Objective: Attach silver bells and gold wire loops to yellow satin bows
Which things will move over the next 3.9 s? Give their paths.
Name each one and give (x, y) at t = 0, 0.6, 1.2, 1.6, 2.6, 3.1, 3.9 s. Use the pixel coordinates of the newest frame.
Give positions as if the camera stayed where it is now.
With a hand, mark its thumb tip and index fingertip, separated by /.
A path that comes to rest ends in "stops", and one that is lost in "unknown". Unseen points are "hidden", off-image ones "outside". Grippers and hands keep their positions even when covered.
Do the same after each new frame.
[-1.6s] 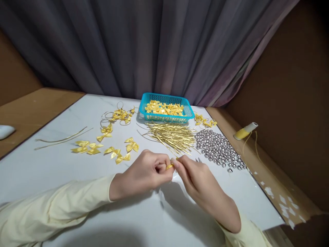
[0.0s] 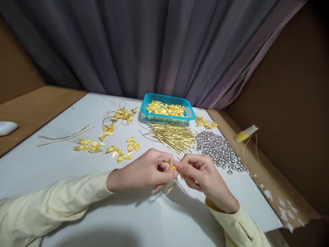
yellow satin bow with bell and gold loop: (174, 169) (174, 170) (179, 175) (178, 173) (177, 172) (176, 170) (176, 168)
left hand: (176, 178)/(173, 181) (173, 181)/(173, 182) (181, 186)/(167, 188) (181, 184)/(170, 186) (185, 180)/(176, 186) (184, 177)/(176, 185) (184, 177)/(175, 182)
right hand: (176, 163)/(184, 177) (176, 164)/(183, 177) (187, 155)/(194, 171) (196, 149)/(187, 156) (183, 172)/(180, 169) (183, 171)/(178, 167) (183, 170)/(179, 166)

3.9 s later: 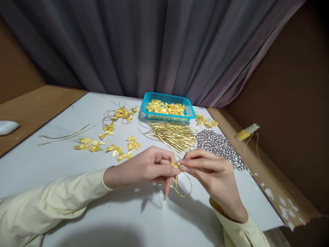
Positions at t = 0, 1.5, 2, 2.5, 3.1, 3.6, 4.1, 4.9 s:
yellow satin bow with bell and gold loop: (175, 167) (175, 168) (175, 168) (174, 167) (180, 183) (181, 187) (181, 195) (185, 193)
thin gold wire strand: hidden hidden hidden hidden (186, 171) (190, 172) (190, 172) (194, 176)
left hand: (183, 175)/(174, 180) (180, 169)/(173, 180) (180, 170)/(172, 179) (185, 175)/(173, 179) (186, 190)/(171, 192) (186, 197)/(173, 199) (184, 204)/(172, 203) (192, 203)/(176, 204)
right hand: (183, 169)/(179, 164) (183, 168)/(179, 164) (183, 168)/(178, 165) (182, 166)/(180, 163) (199, 144)/(197, 143) (200, 140)/(204, 144) (193, 143)/(199, 150) (200, 142)/(205, 148)

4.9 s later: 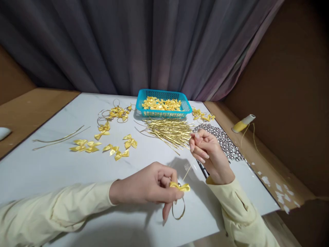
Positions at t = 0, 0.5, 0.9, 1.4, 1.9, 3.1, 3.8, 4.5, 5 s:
yellow satin bow with bell and gold loop: (180, 187) (182, 183) (182, 181) (180, 177) (181, 172) stops
black thread snips: (204, 170) (204, 170) (204, 170) (204, 170) (204, 170) (202, 178) (206, 177) (203, 175) (204, 175)
thin gold wire strand: (188, 170) (189, 170) (189, 169) (188, 163) hidden hidden hidden hidden hidden
left hand: (186, 196)/(171, 198) (188, 195)/(174, 194) (187, 194)/(175, 192) (179, 179)/(175, 187) (178, 171)/(177, 183) (178, 178)/(176, 187) (181, 177)/(181, 189) (179, 178)/(181, 190) (182, 179)/(179, 190)
right hand: (193, 137)/(198, 142) (194, 137)/(198, 143) (194, 137)/(199, 143) (197, 133)/(197, 138) (201, 134)/(199, 142) (194, 191)/(187, 194) (197, 186)/(191, 196) (193, 182)/(190, 196) (193, 183)/(191, 195)

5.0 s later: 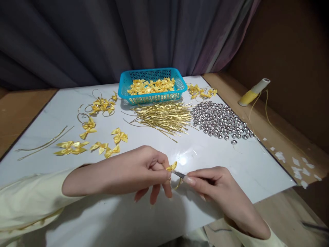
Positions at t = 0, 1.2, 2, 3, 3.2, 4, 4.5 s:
left hand: (171, 178)/(168, 191) (167, 181)/(168, 198) (168, 178)/(164, 194) (169, 180)/(161, 194) (168, 180)/(162, 194) (169, 179)/(161, 194) (166, 178)/(159, 193)
right hand: (185, 180)/(184, 192) (184, 181)/(185, 192) (186, 182)/(185, 189) (188, 181)/(184, 187) (186, 185)/(183, 186) (187, 180)/(186, 187) (183, 183)/(180, 187)

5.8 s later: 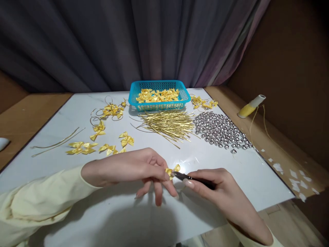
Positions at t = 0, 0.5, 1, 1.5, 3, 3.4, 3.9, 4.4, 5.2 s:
yellow satin bow with bell and gold loop: (173, 172) (174, 170) (169, 183) (153, 198) (144, 176) (142, 179) (119, 186) (107, 182) (121, 189)
black thread snips: (193, 179) (201, 171) (205, 157) (201, 173) stops
left hand: (171, 178)/(167, 193) (174, 176)/(165, 189) (172, 184)/(162, 198) (157, 197)/(131, 218) (144, 190)/(145, 170) (146, 185)/(145, 167) (112, 203)/(146, 162) (120, 183)/(135, 177) (137, 188)/(138, 194)
right hand: (186, 183)/(186, 193) (197, 171)/(194, 177) (202, 158)/(204, 154) (170, 206)/(149, 199) (163, 172)/(143, 176) (164, 171)/(137, 172) (151, 180)/(147, 153) unknown

